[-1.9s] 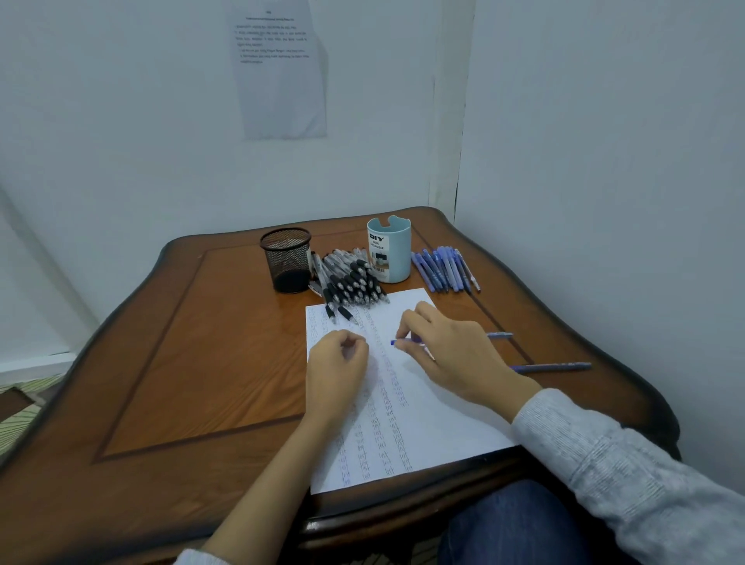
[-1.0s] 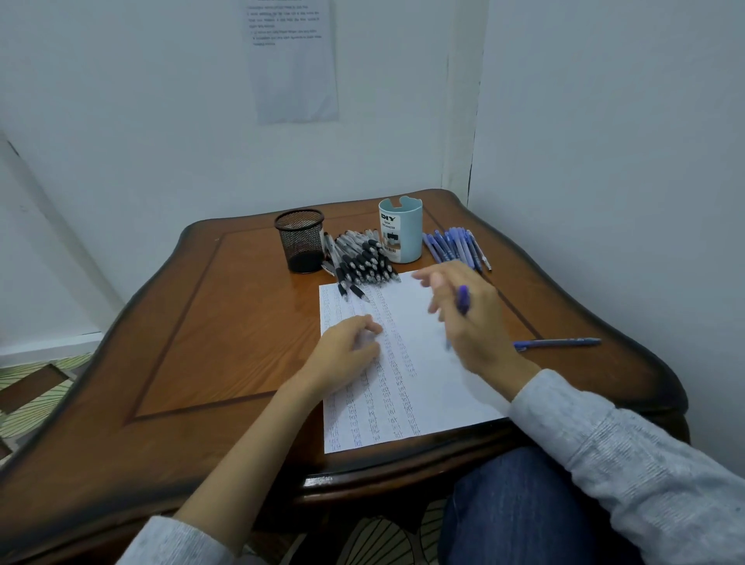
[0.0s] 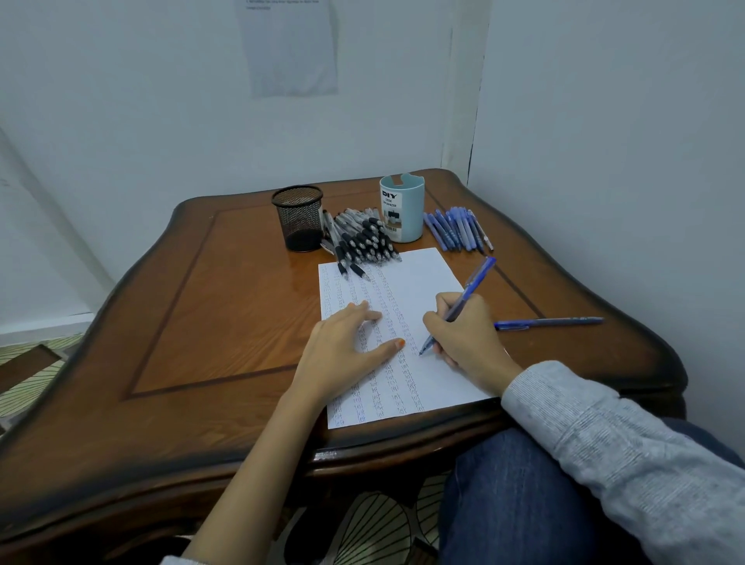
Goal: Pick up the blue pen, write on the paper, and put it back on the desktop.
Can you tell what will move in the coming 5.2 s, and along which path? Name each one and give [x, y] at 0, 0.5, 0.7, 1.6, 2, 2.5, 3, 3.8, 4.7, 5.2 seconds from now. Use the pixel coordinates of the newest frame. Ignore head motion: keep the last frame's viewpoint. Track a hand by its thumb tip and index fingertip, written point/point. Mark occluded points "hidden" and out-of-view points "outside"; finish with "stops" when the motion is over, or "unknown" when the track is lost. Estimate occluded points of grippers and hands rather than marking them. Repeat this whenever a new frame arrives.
blue pen: [459, 305] [456, 308] [458, 308] [461, 306] [468, 297] [451, 306] [444, 306] [468, 224] [464, 225] hidden
left hand: [402, 338]/[383, 309] [402, 339]/[383, 309] [401, 339]/[383, 309] [401, 339]/[383, 310] [402, 339]/[383, 310] [397, 330]/[382, 309] [403, 312]/[389, 294] [407, 305]/[387, 283] [407, 306]/[386, 286] [402, 310]/[393, 303]
right hand: [431, 318]/[448, 324] [425, 320]/[437, 328] [427, 318]/[443, 327] [428, 318]/[445, 327] [428, 290]/[444, 312] [439, 277]/[426, 280] [441, 298]/[420, 278] [463, 223]/[469, 218] [456, 228]/[456, 226] [495, 334]/[486, 319]

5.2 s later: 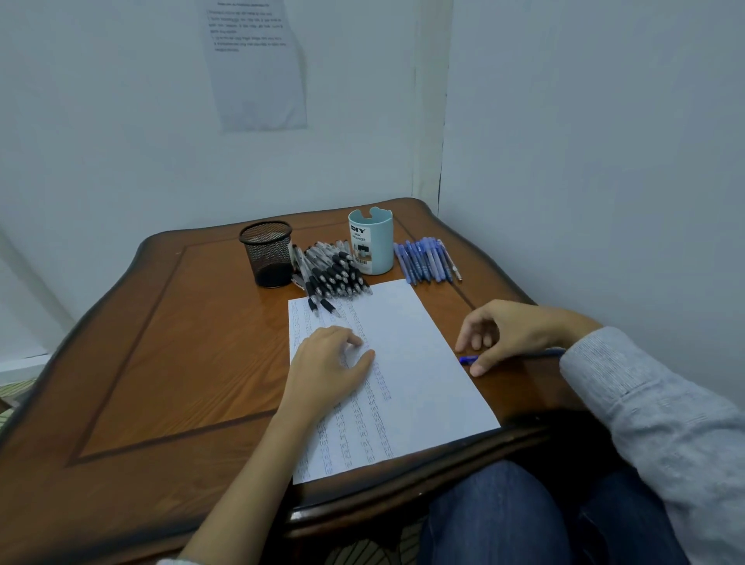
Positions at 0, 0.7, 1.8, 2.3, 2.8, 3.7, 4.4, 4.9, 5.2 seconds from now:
blue pen: [518, 354] [463, 327] [431, 341] [427, 344] [426, 347] [430, 346] [434, 341] [419, 348] [419, 354]
left hand: [372, 348]/[363, 342] [358, 344]/[347, 369] [360, 378]/[360, 358] [374, 384]/[360, 360] [374, 384]/[361, 359] [374, 385]/[359, 359] [355, 371]/[352, 360] [343, 370]/[346, 358] [342, 371]/[347, 360]
right hand: [465, 370]/[456, 355] [433, 283]/[425, 323] [403, 316]/[411, 348] [390, 348]/[416, 367] [396, 364]/[418, 370] [400, 360]/[418, 370] [420, 308]/[406, 329] [416, 315]/[400, 314] [414, 323]/[391, 327]

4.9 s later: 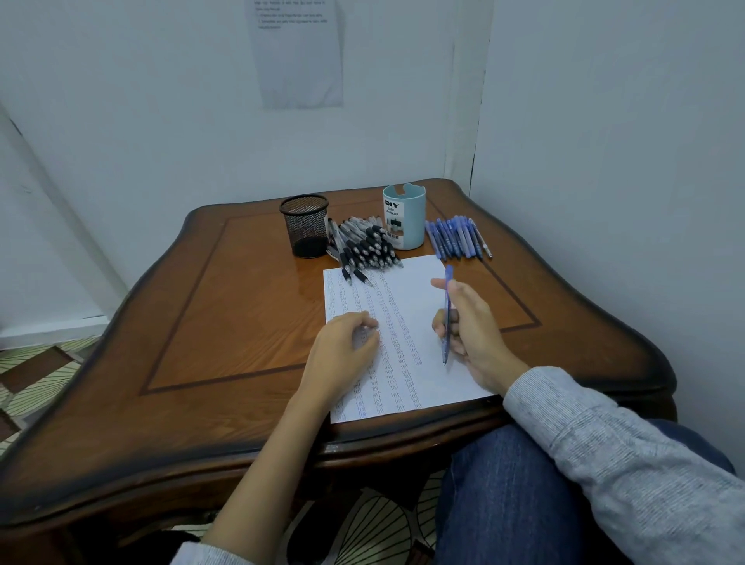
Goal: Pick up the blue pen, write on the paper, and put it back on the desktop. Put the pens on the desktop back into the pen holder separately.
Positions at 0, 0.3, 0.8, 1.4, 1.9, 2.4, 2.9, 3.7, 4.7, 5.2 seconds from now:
blue pen: [447, 315] [447, 320] [432, 289] [466, 238] [455, 230] hidden hidden hidden hidden hidden
black mesh pen holder: [306, 226] [306, 226] [306, 226] [306, 226] [306, 226] [306, 226] [306, 226] [297, 248] [294, 261] [296, 262]
left hand: [374, 331]/[378, 321] [373, 332]/[378, 323] [395, 292]/[391, 288] [417, 297]/[409, 279] [416, 291]/[409, 275] [357, 261]/[361, 264] [327, 207]/[268, 187] [323, 252]/[271, 210] [336, 272]/[266, 229] [334, 273]/[268, 228]
right hand: [447, 282]/[430, 282] [444, 290]/[421, 293] [427, 294]/[428, 282] [464, 240]/[466, 236] [449, 233]/[452, 229] [378, 295]/[383, 275] [382, 290]/[381, 272] [387, 291]/[388, 283] [324, 242]/[349, 206] [327, 249]/[346, 217]

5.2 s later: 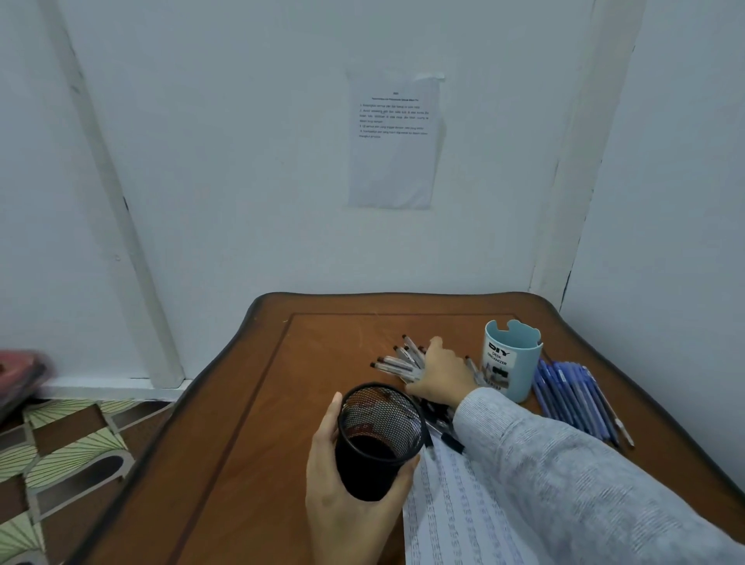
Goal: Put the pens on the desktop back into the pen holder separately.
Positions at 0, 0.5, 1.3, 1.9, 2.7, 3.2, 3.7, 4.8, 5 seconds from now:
black mesh pen holder: [378, 441] [377, 442] [434, 463] [463, 468] [478, 492] [354, 436] [337, 420] [350, 428] [371, 433]
bunch of black pens: [421, 377] [434, 360] [491, 353] [503, 376] [485, 420] [364, 378] [339, 371] [358, 377] [378, 380]
bunch of black pens: hidden hidden hidden hidden hidden [458, 409] [442, 395] [464, 374] [488, 343]
left hand: [434, 481]/[352, 395] [431, 476]/[352, 396] [488, 505]/[415, 398] [517, 503]/[441, 391] [527, 516]/[461, 409] [397, 441]/[331, 369] [375, 423]/[310, 368] [395, 433]/[329, 371] [415, 438]/[349, 372]
right hand: [403, 386]/[429, 346] [408, 387]/[426, 339] [452, 326]/[454, 318] [450, 392]/[458, 371] [446, 374]/[454, 323] [460, 353]/[454, 337] [384, 430]/[424, 355] [447, 375]/[455, 338] [462, 328]/[473, 301]

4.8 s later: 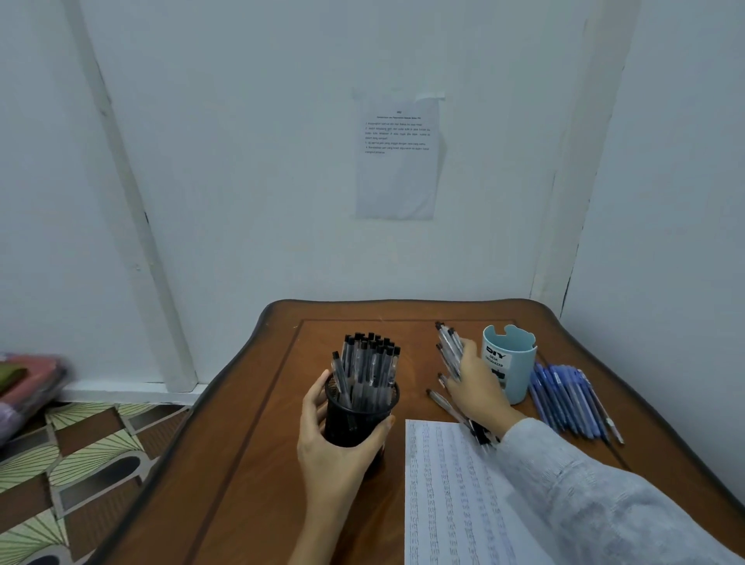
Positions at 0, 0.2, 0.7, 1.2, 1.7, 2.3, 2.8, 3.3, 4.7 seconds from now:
black mesh pen holder: [357, 422] [376, 426] [436, 435] [431, 435] [430, 441] [439, 432] [443, 443] [451, 436] [392, 408]
bunch of black pens: [364, 376] [383, 379] [428, 370] hidden hidden hidden hidden hidden hidden
bunch of black pens: [463, 375] [483, 345] [495, 311] [465, 337] [464, 355] [467, 347] [456, 358] [461, 357] hidden
bunch of black pens: hidden [494, 437] [494, 437] [494, 437] [494, 437] [494, 437] [494, 437] [494, 437] [456, 399]
left hand: [398, 427]/[338, 371] [416, 431]/[356, 371] [485, 433]/[409, 366] [476, 426]/[402, 364] [476, 435]/[406, 370] [482, 424]/[410, 352] [493, 444]/[421, 374] [499, 429]/[428, 361] [418, 403]/[365, 361]
right hand: [448, 376]/[455, 342] [460, 332]/[470, 307] [463, 288]/[496, 269] [407, 340]/[455, 288] [419, 333]/[444, 312] [417, 346]/[459, 289] [408, 360]/[436, 322] [406, 373]/[450, 282] [452, 404]/[465, 369]

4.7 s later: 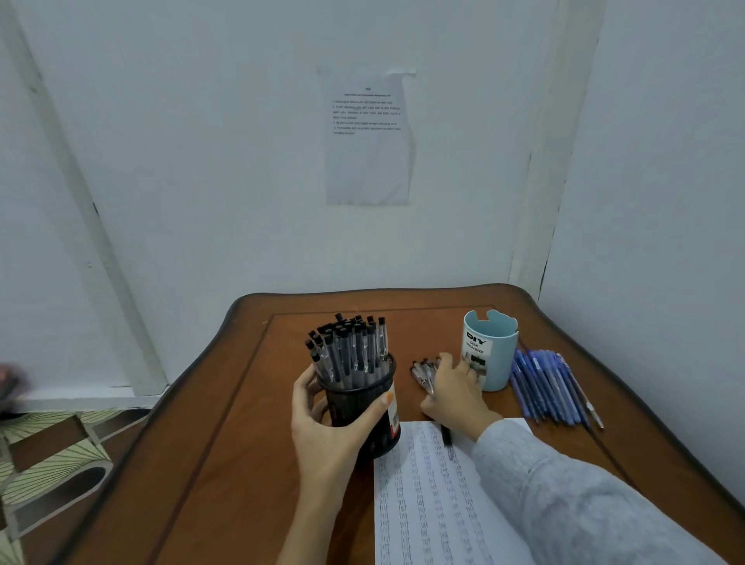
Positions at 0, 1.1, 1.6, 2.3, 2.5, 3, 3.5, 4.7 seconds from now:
black mesh pen holder: [362, 408] [419, 443] [435, 452] [429, 449] [424, 450] [419, 434] [424, 434] [374, 402]
bunch of black pens: [434, 390] [486, 330] [482, 323] [482, 344] [479, 347] [471, 340] [461, 340] [393, 342]
left hand: [390, 401]/[332, 358] [464, 436]/[391, 378] [483, 447]/[407, 381] [478, 446]/[403, 379] [468, 446]/[396, 382] [463, 428]/[392, 370] [463, 428]/[400, 367] [398, 397]/[339, 356]
right hand: [429, 396]/[443, 359] [420, 315]/[465, 308] [433, 289]/[455, 291] [440, 312]/[445, 312] [421, 335]/[450, 281] [397, 365]/[442, 258] [387, 338]/[421, 268] [462, 510]/[450, 422]

